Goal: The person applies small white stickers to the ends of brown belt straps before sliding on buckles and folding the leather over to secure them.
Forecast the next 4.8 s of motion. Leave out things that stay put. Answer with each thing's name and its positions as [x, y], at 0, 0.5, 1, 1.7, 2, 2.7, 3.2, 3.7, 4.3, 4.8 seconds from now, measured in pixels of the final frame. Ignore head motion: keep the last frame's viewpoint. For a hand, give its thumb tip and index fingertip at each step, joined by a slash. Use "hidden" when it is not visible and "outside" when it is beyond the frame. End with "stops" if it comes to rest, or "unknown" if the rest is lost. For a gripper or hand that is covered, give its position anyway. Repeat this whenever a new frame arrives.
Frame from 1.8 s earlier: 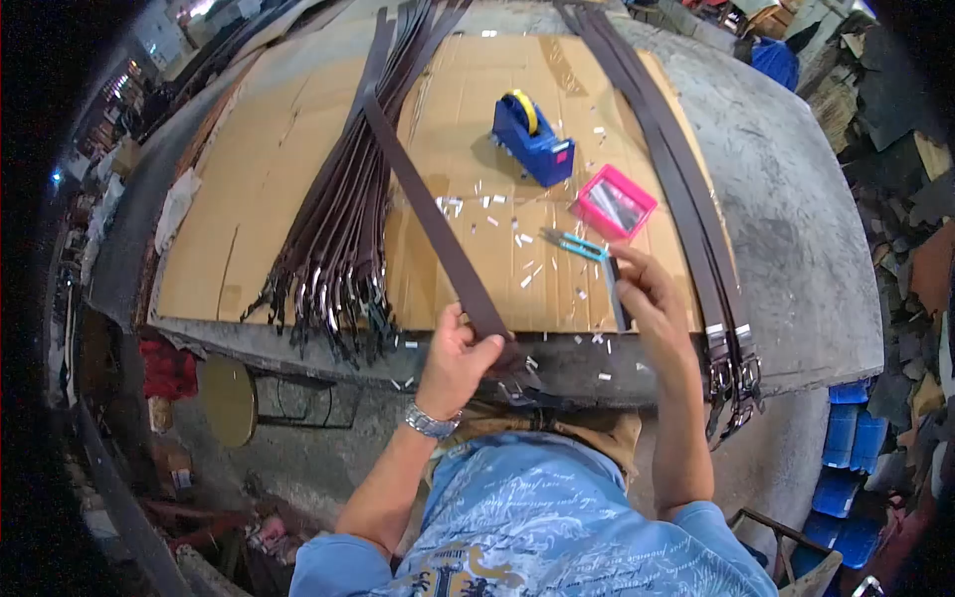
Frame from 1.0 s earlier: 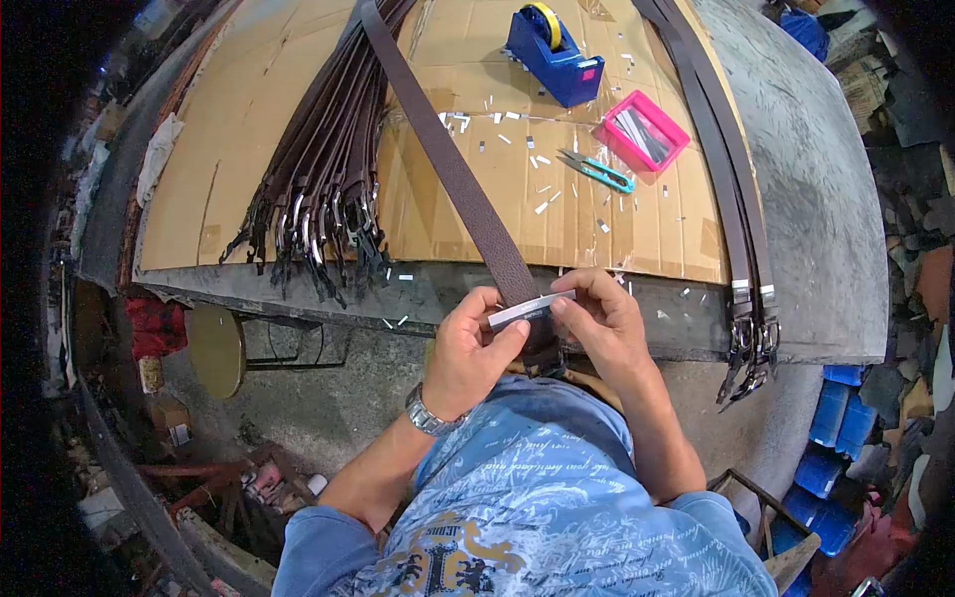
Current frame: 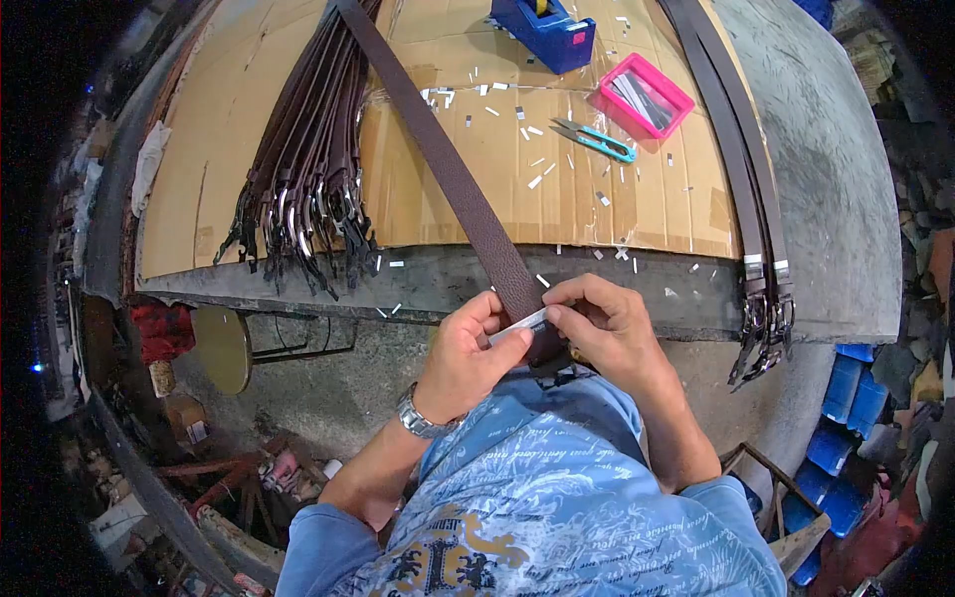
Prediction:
right hand: [555, 312]/[552, 303] [562, 311]/[552, 306] [560, 308]/[551, 306] [559, 306]/[550, 304] [560, 301]/[548, 295] [554, 302]/[552, 274] [568, 307]/[568, 308] [555, 308]/[558, 316] stops

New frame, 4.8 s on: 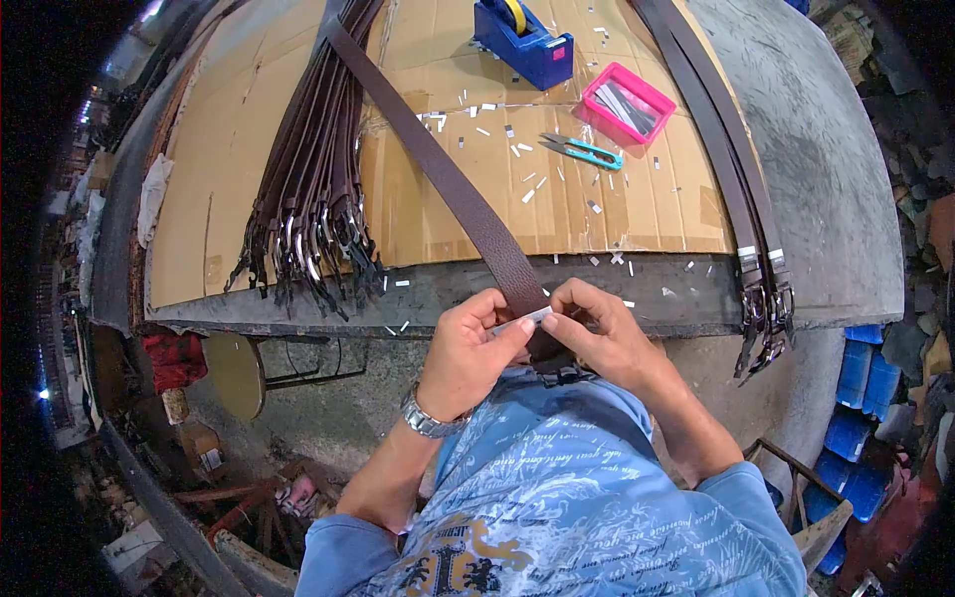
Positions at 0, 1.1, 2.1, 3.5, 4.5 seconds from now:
brown leather belt with buckle: [455, 194] [425, 215] [420, 223] [431, 218] [430, 210]
white and black label strip: [522, 321] [559, 290] [543, 309] [547, 305] [550, 302]
left hand: [528, 326]/[534, 311] [537, 308]/[547, 317] [531, 317]/[536, 332] [533, 312]/[541, 312] [538, 314]/[542, 310]
right hand: [549, 318]/[558, 320] [597, 324]/[593, 298] [568, 306]/[574, 303] [568, 302]/[567, 295] [564, 311]/[566, 296]

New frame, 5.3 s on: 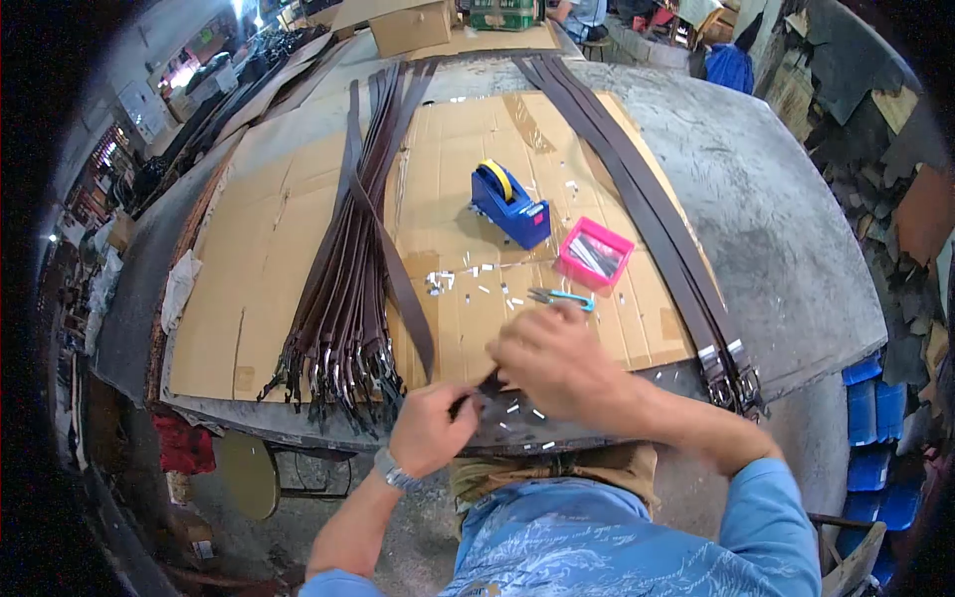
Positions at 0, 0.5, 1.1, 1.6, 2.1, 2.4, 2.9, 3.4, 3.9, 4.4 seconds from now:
brown leather belt with buckle: [409, 310] [363, 276] [371, 286] [381, 320] [396, 342] [396, 347] [399, 347] [406, 354] [416, 349] [419, 346]
white and black label strip: [457, 407] [403, 396] [418, 391] [443, 389] [466, 399] [469, 403] [472, 403] [476, 407] [480, 403] [483, 409]
left hand: [482, 407]/[475, 403] [394, 403]/[409, 400] [412, 399]/[426, 396] [435, 391]/[447, 391] [466, 405]/[476, 405] [469, 409]/[479, 406] [475, 410]/[481, 408] [480, 411]/[481, 406] [480, 409]/[491, 407] [470, 400]/[487, 405]
right hand: [516, 368]/[502, 352] [530, 199]/[535, 194] [538, 209]/[542, 208] [532, 308]/[538, 285] [484, 390]/[492, 368] [487, 396]/[497, 373] [489, 399]/[497, 374] [492, 400]/[502, 370] [498, 393]/[502, 358] [498, 400]/[487, 381]

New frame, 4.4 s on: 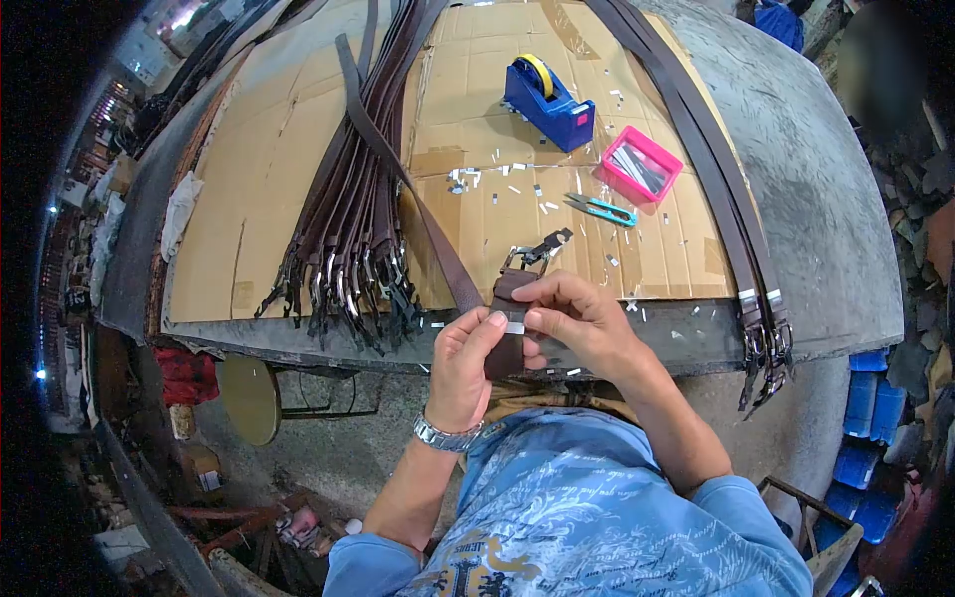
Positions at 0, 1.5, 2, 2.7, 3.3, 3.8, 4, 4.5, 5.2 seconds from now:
brown leather belt with buckle: [439, 245] [416, 207] [427, 221] [446, 239] [444, 252] [448, 263] stops
white and black label strip: [512, 325] [492, 329] [484, 313] [510, 306] [523, 321] [534, 334] stops
left hand: [497, 313]/[517, 321] [501, 342]/[510, 314] [516, 338]/[503, 296] [552, 334]/[532, 293] [539, 337]/[533, 313] [550, 351]/[549, 331] [546, 353]/[548, 334] [551, 353]/[553, 334] [554, 357]/[558, 327]
right hand: [530, 315]/[518, 292] [579, 98]/[581, 97] [596, 140]/[601, 116] [594, 317]/[592, 285] [597, 322]/[597, 322] [554, 338]/[557, 337] [554, 339]/[559, 337] [559, 340]/[564, 340] [566, 337]/[569, 334]

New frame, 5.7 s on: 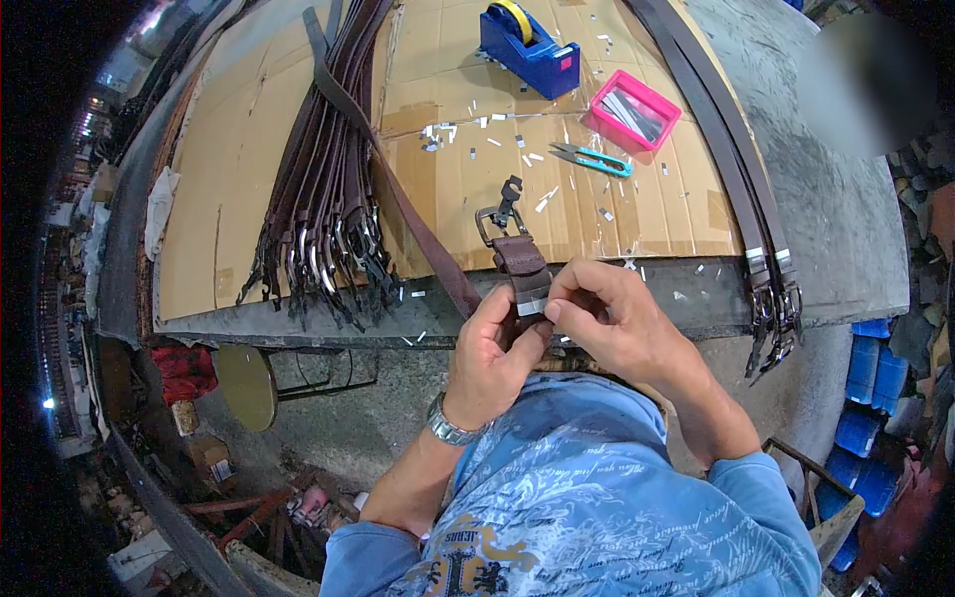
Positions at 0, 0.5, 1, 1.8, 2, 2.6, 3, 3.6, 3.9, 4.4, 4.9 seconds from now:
brown leather belt with buckle: [421, 233] [421, 235] [420, 233] [421, 235] [421, 236] [423, 236] [420, 234] [421, 230] [421, 225] [424, 219] [431, 213]
white and black label strip: [531, 306] [528, 306] [527, 307] [527, 309] [527, 311] [531, 309] [499, 297] [517, 300] [513, 301] [531, 301] [542, 298]
left hand: [544, 327]/[546, 295] [544, 327]/[547, 294] [543, 328]/[545, 298] [541, 330]/[545, 299] [540, 324]/[544, 307] [519, 307]/[507, 339] [481, 298]/[502, 292] [489, 305]/[510, 315] [490, 298]/[516, 294] [507, 292]/[532, 304] [528, 291]/[543, 307]
right hand: [556, 311]/[562, 307] [552, 309]/[557, 310] [550, 311]/[557, 312] [549, 312]/[554, 312] [550, 314]/[556, 313] [548, 316]/[557, 306] [586, 294]/[593, 289] [517, 312]/[537, 295] [548, 285]/[537, 289] [541, 286]/[533, 262] [573, 315]/[573, 302]

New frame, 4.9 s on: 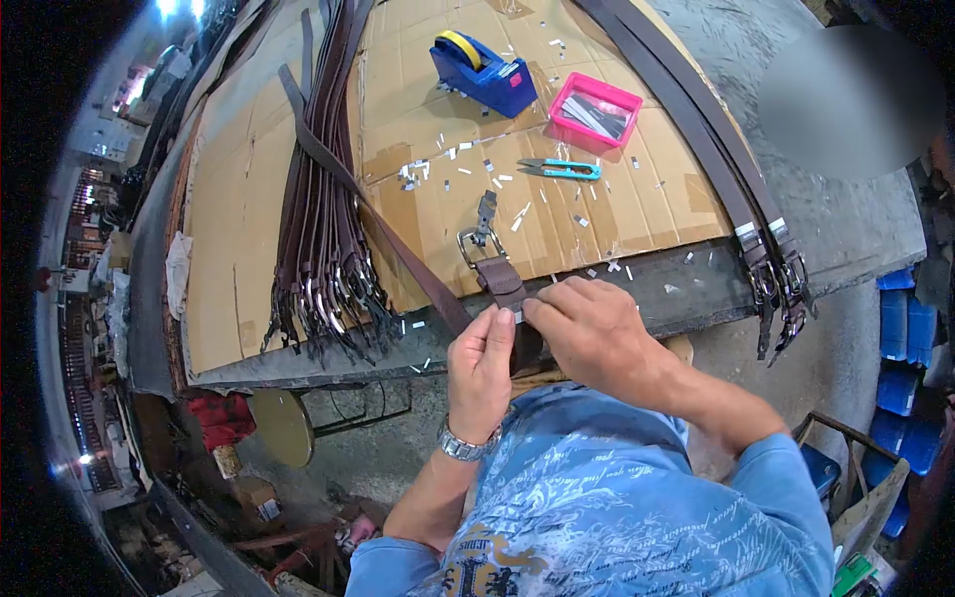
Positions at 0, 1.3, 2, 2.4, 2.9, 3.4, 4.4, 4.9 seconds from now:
brown leather belt with buckle: [403, 254] [348, 251] [369, 315] [344, 300] [361, 262] [389, 231] [442, 175] [416, 203]
white and black label strip: [516, 315] hidden [491, 378] [474, 369] [453, 358] [463, 317] hidden hidden
left hand: [502, 311]/[523, 323] [566, 335]/[561, 308] [453, 351]/[516, 356] [427, 373]/[479, 385] [475, 386]/[484, 336] [486, 355]/[456, 303] [473, 284]/[490, 290] [484, 315]/[489, 299]
right hand: [549, 327]/[544, 315] [591, 353]/[593, 331] [488, 294]/[493, 318] [380, 315]/[407, 344] [400, 262]/[416, 283] [438, 209]/[438, 241] [450, 217]/[467, 234] [444, 229]/[449, 245]

